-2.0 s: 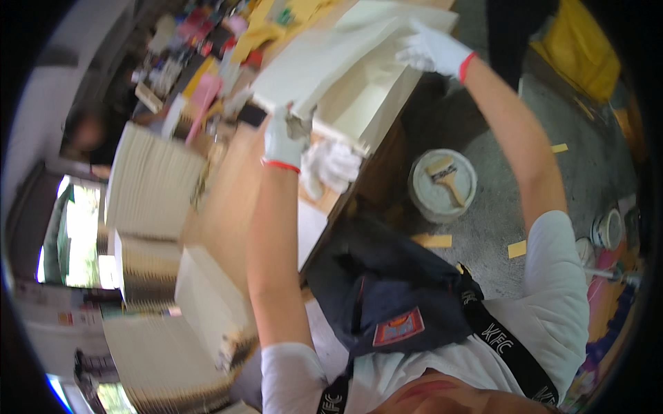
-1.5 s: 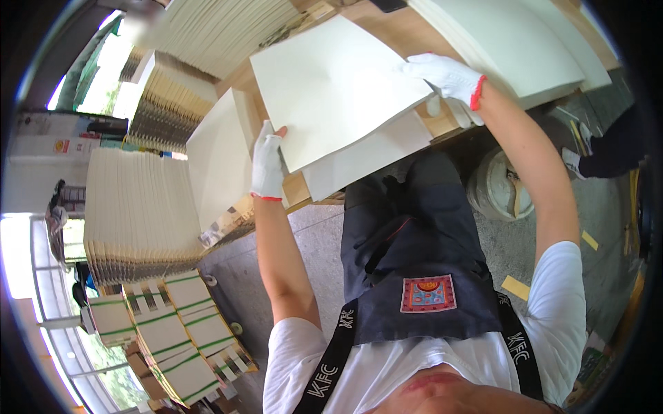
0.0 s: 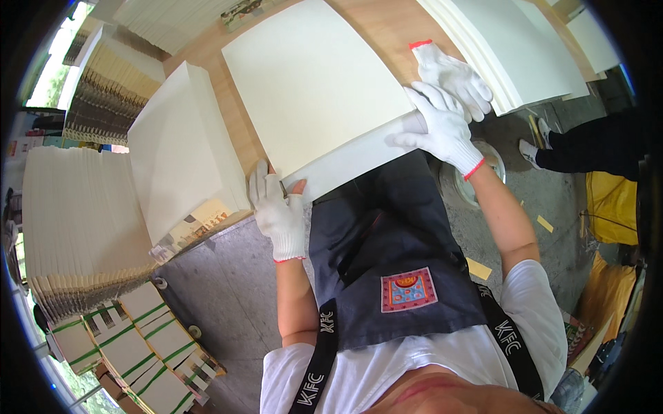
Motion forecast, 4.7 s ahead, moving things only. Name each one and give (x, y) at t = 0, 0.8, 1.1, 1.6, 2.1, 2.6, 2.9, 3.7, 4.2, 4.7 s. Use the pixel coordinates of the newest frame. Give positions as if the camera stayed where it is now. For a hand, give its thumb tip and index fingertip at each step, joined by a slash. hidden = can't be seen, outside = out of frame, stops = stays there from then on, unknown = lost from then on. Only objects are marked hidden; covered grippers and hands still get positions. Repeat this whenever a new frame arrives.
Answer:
white paper booklet with printed edge flap: (314, 88) (309, 91) (311, 89) (313, 84) (315, 84) (321, 81) (318, 80) (310, 77) (307, 74) (316, 80)
left hand: (300, 184)/(273, 170) (300, 183)/(276, 171) (300, 183)/(274, 171) (297, 182)/(271, 167) (348, 185)/(336, 156) (374, 170)/(370, 149) (376, 155)/(371, 145) (374, 128)/(364, 129) (312, 138)/(294, 141) (311, 182)/(307, 180)
right hand: (397, 138)/(410, 87) (395, 139)/(409, 86) (393, 138)/(408, 86) (392, 137)/(407, 85) (400, 128)/(411, 81) (414, 114)/(414, 82) (413, 113)/(412, 84) (396, 115)/(395, 108) (376, 107)/(383, 101) (411, 138)/(402, 131)

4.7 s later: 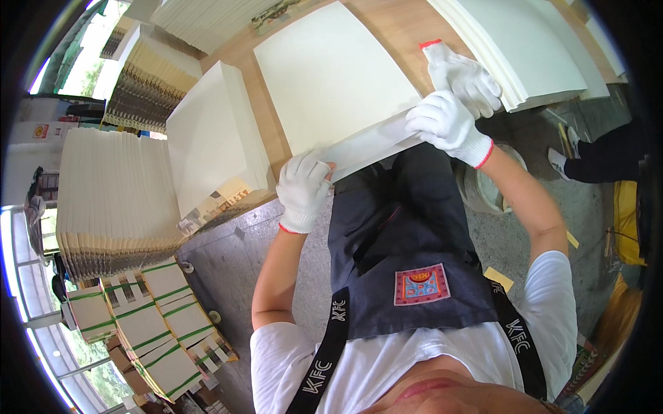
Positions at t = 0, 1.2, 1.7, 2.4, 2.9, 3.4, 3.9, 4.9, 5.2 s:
white paper booklet with printed edge flap: (334, 79) (326, 73) (330, 76) (328, 67) (324, 67) (331, 68) (328, 70) (321, 76) (217, 125)
spare white glove with red cuff: (462, 77) (462, 77) (462, 77) (439, 72) (376, 133) (341, 146) (461, 73) stops
left hand: (329, 171)/(325, 168) (313, 138)/(306, 135) (314, 138)/(306, 139) (318, 126)/(375, 114) (327, 117)/(377, 108) (323, 118)/(381, 105) (365, 140)/(386, 110) (287, 136)/(290, 131) (186, 201)/(191, 196)
right hand: (423, 133)/(414, 125) (391, 102)/(393, 100) (386, 102)/(398, 98) (439, 70)/(431, 49) (383, 136)/(372, 129) (353, 150)/(345, 147) (412, 107)/(394, 91) (379, 45)/(368, 47) (298, 65)/(295, 52)

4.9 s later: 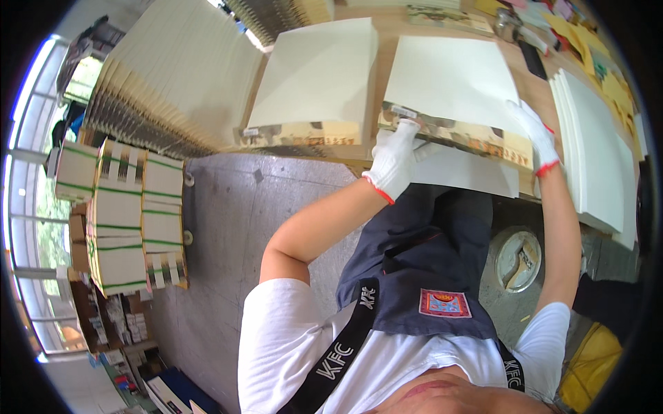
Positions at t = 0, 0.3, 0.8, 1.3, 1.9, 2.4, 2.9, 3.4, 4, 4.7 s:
white paper booklet with printed edge flap: (456, 93) (356, 68) (309, 80) (334, 74) stops
white paper booklet with printed edge flap: (596, 145) (596, 145) (596, 145) (596, 145) (603, 169) (609, 175) (610, 152) (492, 104) (470, 106) (465, 100)
left hand: (409, 120)/(409, 117) (282, 112)/(285, 111) (261, 126)/(258, 126) (490, 151)/(489, 100) (566, 158)/(567, 169) (588, 146)/(586, 161) (578, 119)/(582, 132) (427, 99)/(429, 84) (407, 163)/(389, 144) (406, 164)/(392, 139)
right hand: (507, 101)/(495, 96) (453, 73)/(449, 60) (347, 79)/(368, 81) (445, 146)/(456, 139) (522, 227)/(518, 222) (574, 225)/(585, 212) (622, 221)/(619, 207) (531, 129)/(523, 129) (502, 177)/(521, 157) (493, 178)/(518, 151)

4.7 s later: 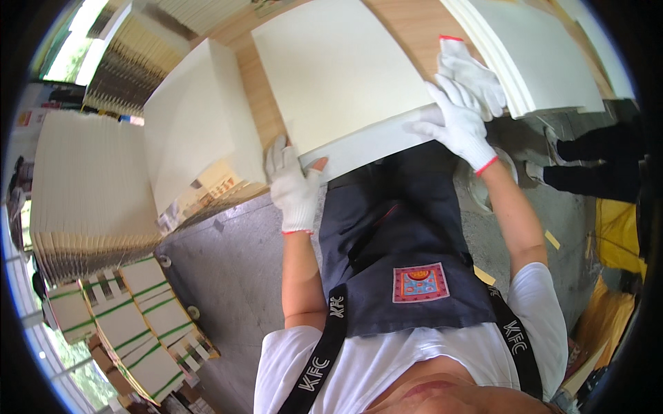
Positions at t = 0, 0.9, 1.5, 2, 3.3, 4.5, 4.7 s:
left hand: (320, 161)/(292, 145) (315, 158)/(293, 146) (313, 158)/(290, 145) (366, 163)/(356, 135) (357, 112)/(346, 110) (333, 165)/(329, 169) (334, 162)/(327, 167)
right hand: (417, 124)/(431, 82) (417, 123)/(429, 80) (412, 124)/(428, 80) (414, 122)/(427, 79) (402, 105)/(407, 95) (427, 132)/(421, 121) (424, 132)/(418, 122)

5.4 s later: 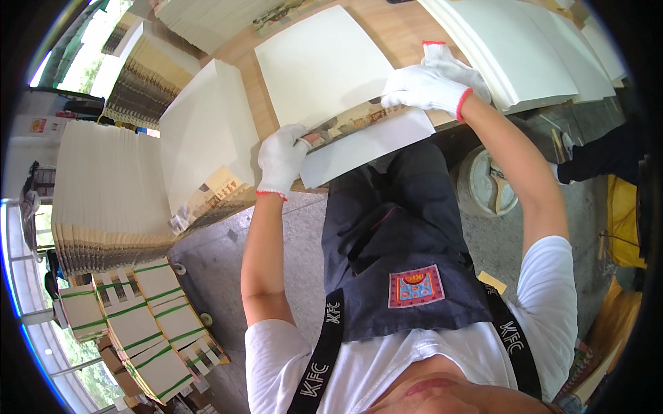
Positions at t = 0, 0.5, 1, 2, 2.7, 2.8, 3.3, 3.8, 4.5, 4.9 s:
white paper booklet with printed edge flap: (326, 77) (326, 78) (323, 73) (349, 65) (319, 75) (324, 75) (322, 76) (312, 73) (197, 151) (194, 138)
spare white glove with red cuff: (456, 68) (456, 68) (456, 68) (301, 176) (452, 76) stops
left hand: (312, 138)/(305, 135) (308, 139)/(299, 135) (306, 135)/(373, 112) (348, 126)/(377, 102) (354, 124)/(379, 102) (364, 148)/(373, 126) (291, 130)/(296, 129) (262, 135)/(266, 129) (179, 214)/(171, 212) (223, 164)/(190, 143)
right hand: (387, 101)/(387, 102) (380, 102)/(390, 98) (376, 100)/(381, 95) (314, 169)/(298, 163) (407, 101)/(394, 87) (406, 105)/(385, 94) (395, 70)/(386, 59) (375, 53)/(363, 51) (210, 146)/(242, 129) (262, 125)/(284, 118)

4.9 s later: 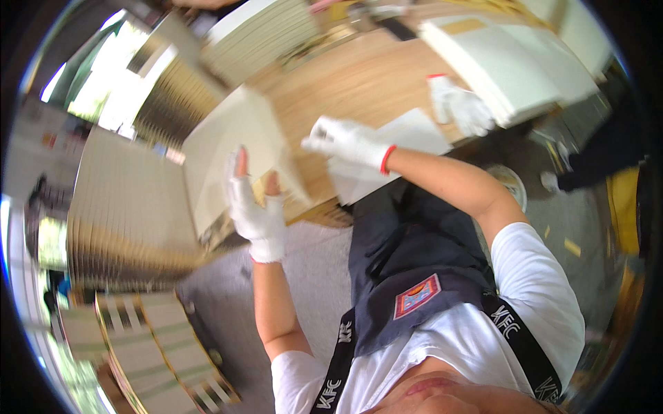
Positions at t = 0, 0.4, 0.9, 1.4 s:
left hand: (270, 176)/(242, 150) (468, 79)/(470, 87) (479, 78)/(488, 92) (489, 91)/(492, 96)
right hand: (307, 143)/(322, 140) (447, 166)/(450, 169) (479, 169)/(473, 173) (463, 52)/(457, 54)

